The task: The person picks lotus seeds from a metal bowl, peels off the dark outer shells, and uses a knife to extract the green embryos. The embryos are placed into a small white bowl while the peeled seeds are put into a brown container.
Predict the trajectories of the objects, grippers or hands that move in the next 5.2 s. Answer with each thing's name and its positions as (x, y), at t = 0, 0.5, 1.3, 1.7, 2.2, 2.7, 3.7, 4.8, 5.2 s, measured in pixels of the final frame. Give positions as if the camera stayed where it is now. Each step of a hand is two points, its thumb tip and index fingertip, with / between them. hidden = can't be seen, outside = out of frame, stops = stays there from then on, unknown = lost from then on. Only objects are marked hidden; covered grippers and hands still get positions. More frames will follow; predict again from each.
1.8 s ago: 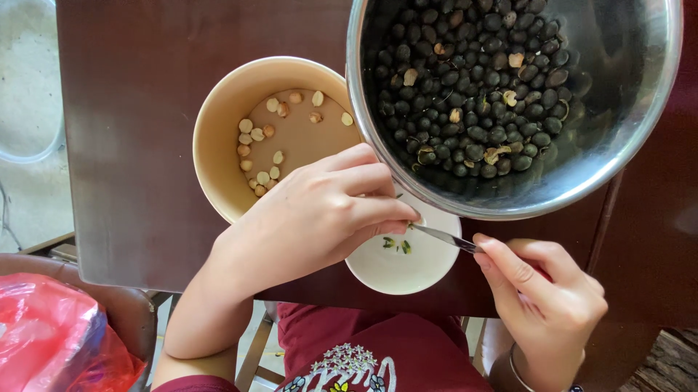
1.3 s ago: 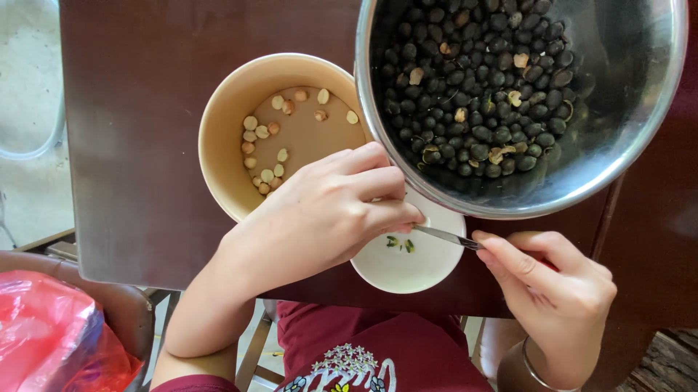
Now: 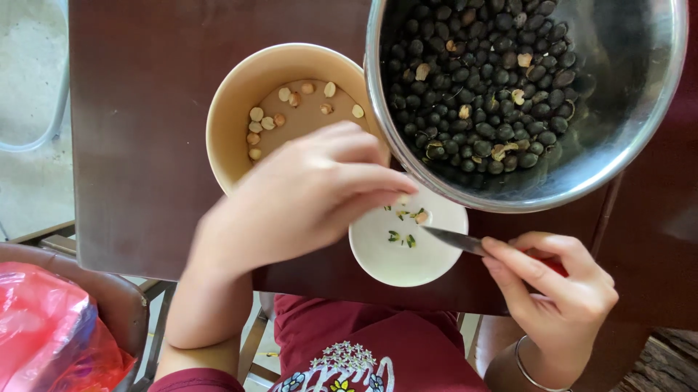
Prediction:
knife with orange handle: (482, 247) (514, 235) (657, 236) (465, 113) (459, 108) (564, 38) (559, 73) (556, 113) (511, 155)
metal bowl of dark lotus seeds: (526, 57) (526, 57) (526, 57) (527, 46) (520, 42) (505, 50) stops
dark-shelled lotus seed: hidden hidden hidden hidden hidden hidden (502, 132) (470, 148) (457, 141)
left hand: (398, 204)/(409, 187) (361, 211)/(365, 206) (398, 221)/(392, 205) (351, 143)/(339, 133) (381, 161)/(394, 146) (433, 125)/(421, 124) (486, 143)/(494, 118) (444, 169)/(458, 124) (432, 157)/(447, 122)
right hand: (485, 252)/(499, 236) (513, 240)/(529, 226) (606, 236)/(616, 223) (460, 132)/(459, 90) (454, 127)/(467, 101) (539, 62)/(561, 22) (538, 128)/(526, 76) (563, 155)/(480, 105) (522, 165)/(472, 136)

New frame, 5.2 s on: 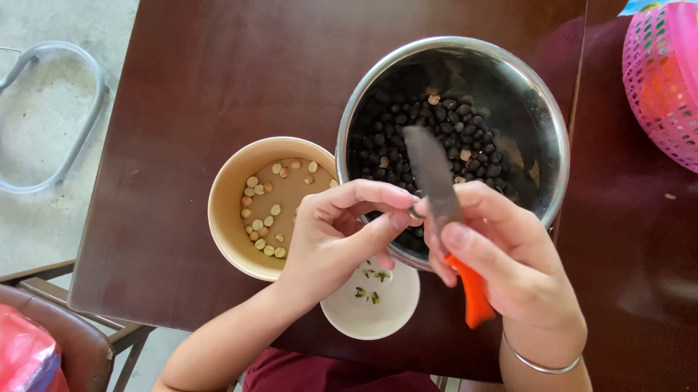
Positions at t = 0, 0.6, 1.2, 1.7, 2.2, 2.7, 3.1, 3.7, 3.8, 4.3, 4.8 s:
knife with orange handle: (448, 223) (424, 229) (573, 152) (569, 159) (559, 157) (557, 154) (543, 157) (494, 218) (494, 227) (496, 224) (454, 243)
dark-shelled lotus seed: (416, 212) (411, 207) (405, 200) hidden hidden hidden hidden hidden hidden hidden hidden
dark-shelled lotus seed: hidden hidden hidden hidden hidden hidden (481, 204) (445, 252) (439, 254) (435, 249) (422, 229)
left hand: (398, 222)/(409, 199) (406, 224)/(420, 204) (395, 205)/(399, 186) (396, 189)/(398, 191) (395, 214)/(395, 201) (399, 197)/(399, 201) (465, 213)/(475, 190) (430, 264)/(458, 229) (432, 262)/(452, 231) (431, 260)/(444, 234) (411, 239)/(426, 217)
right hand: (454, 230)/(424, 210) (433, 232)/(406, 188) (575, 164)/(542, 140) (582, 168)/(541, 135) (574, 161)/(527, 136) (572, 157)/(524, 137) (507, 198)/(507, 152) (447, 264)/(451, 219) (443, 268)/(448, 227) (448, 257)/(455, 217) (480, 258)/(457, 209)

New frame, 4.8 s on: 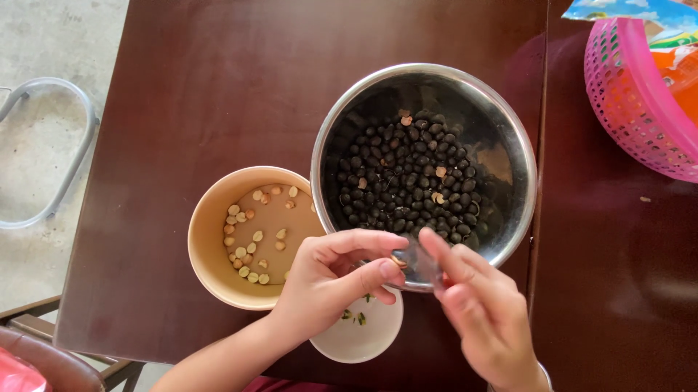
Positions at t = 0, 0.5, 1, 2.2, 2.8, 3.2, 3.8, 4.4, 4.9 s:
knife with orange handle: (430, 272) (406, 289) (410, 282) (410, 297) (415, 285) (414, 277) (451, 243) (413, 302) (422, 296)
dark-shelled lotus seed: (399, 259) (397, 264) hidden (399, 270) (401, 260) (400, 252) (406, 258) (402, 275) (403, 273)
left hand: (388, 270)/(403, 246) (382, 271)/(396, 251) (386, 269)/(394, 262) (377, 271)/(397, 251) (381, 261)/(395, 244) (384, 258)/(397, 246) (398, 271)/(408, 240) (392, 285)/(404, 256) (384, 271)/(402, 254)
right hand: (454, 288)/(432, 237) (411, 302)/(408, 253) (418, 298)/(416, 253) (419, 306)/(416, 262) (428, 291)/(424, 253) (429, 284)/(423, 249) (465, 267)/(469, 226) (417, 312)/(418, 271) (429, 308)/(429, 264)

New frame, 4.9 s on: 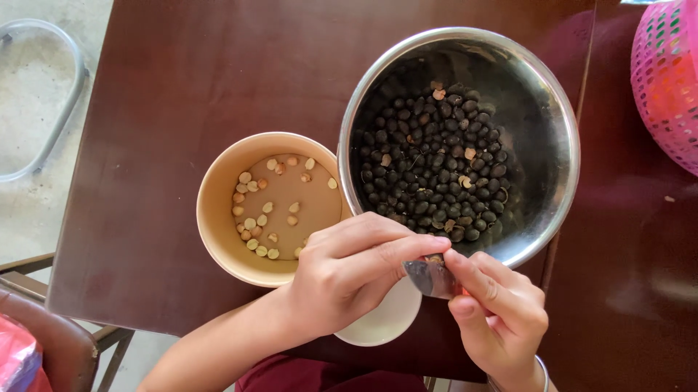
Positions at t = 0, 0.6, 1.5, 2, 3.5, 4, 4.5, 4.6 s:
knife with orange handle: (445, 283) (497, 241) (438, 281) (438, 272) (439, 277) (439, 288) (435, 295) (433, 288)
dark-shelled lotus seed: (434, 259) (429, 257) (429, 252) (423, 248) (423, 251) (430, 265) (426, 266) (425, 260)
left hand: (411, 256)/(437, 239) (424, 267)/(442, 245) (415, 264)/(436, 237) (413, 255)/(431, 238) (417, 263)/(434, 244) (426, 278)/(433, 225) (411, 264)/(436, 245) (409, 260)/(433, 243)
right hand: (451, 295)/(454, 250) (510, 264)/(490, 211) (444, 294)/(450, 243) (454, 292)/(447, 247) (460, 295)/(444, 246) (453, 310)/(447, 258) (446, 310)/(443, 259) (447, 306)/(441, 257)

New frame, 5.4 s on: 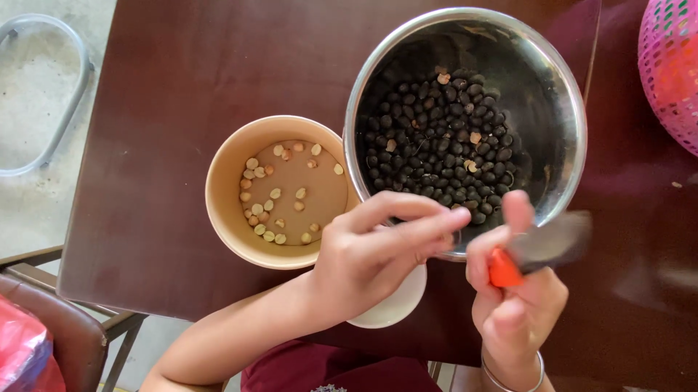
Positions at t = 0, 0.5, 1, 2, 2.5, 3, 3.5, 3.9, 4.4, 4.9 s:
knife with orange handle: (531, 253) (565, 268) (554, 239) (579, 246) (576, 258) (577, 269) (537, 251) (532, 242) (520, 234) (539, 258)
dark-shelled lotus seed: (454, 236) (450, 254) (447, 234) (455, 271) (448, 277) (445, 273) (440, 250) (452, 275) (450, 273) (449, 282)
left hand: (435, 242)/(459, 216) (422, 253)/(453, 231) (434, 242)/(455, 217) (430, 269)/(471, 248) (429, 275)/(460, 257) (433, 270)/(457, 254) (436, 260)/(451, 239) (445, 284)/(470, 263) (442, 286)/(459, 255) (439, 287)/(453, 265)
right hand: (502, 297)/(517, 197) (456, 260)/(506, 196) (473, 231)/(522, 187) (462, 271)/(489, 205) (463, 283)/(477, 231) (457, 274)/(471, 233) (439, 262)/(438, 240) (462, 281)/(448, 257) (464, 283)/(445, 264) (454, 294)/(453, 272)

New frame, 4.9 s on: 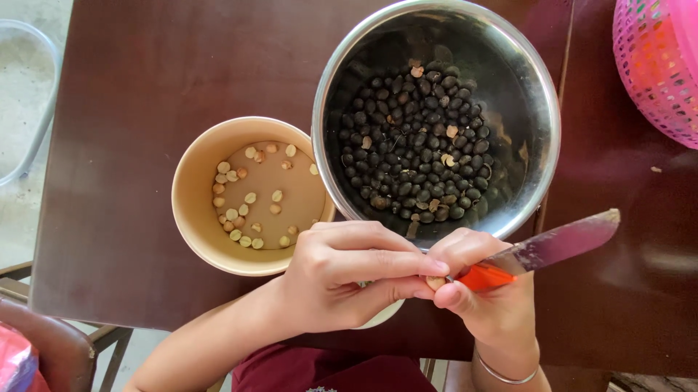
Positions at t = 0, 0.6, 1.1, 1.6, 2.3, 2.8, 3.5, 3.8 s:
knife with orange handle: (528, 255) (555, 258) (550, 250) (547, 255) (547, 279) (555, 291) (503, 274) (494, 270)
dark-shelled lotus seed: (436, 282) (438, 260) (441, 257) (445, 262) (447, 274) (451, 259) (437, 253) (435, 258)
left hand: (426, 289)/(438, 266) (422, 269)/(438, 243) (410, 256)/(440, 240) (429, 266)/(442, 246) (432, 277)/(442, 255) (434, 264)/(446, 244) (427, 261)/(434, 244) (427, 267)/(432, 250)
right hand: (442, 294)/(442, 271) (449, 278)/(472, 257) (442, 265)/(479, 231) (447, 270)/(479, 254) (454, 282)/(480, 273) (454, 271)/(478, 266) (431, 255)/(456, 248) (427, 263)/(450, 255)

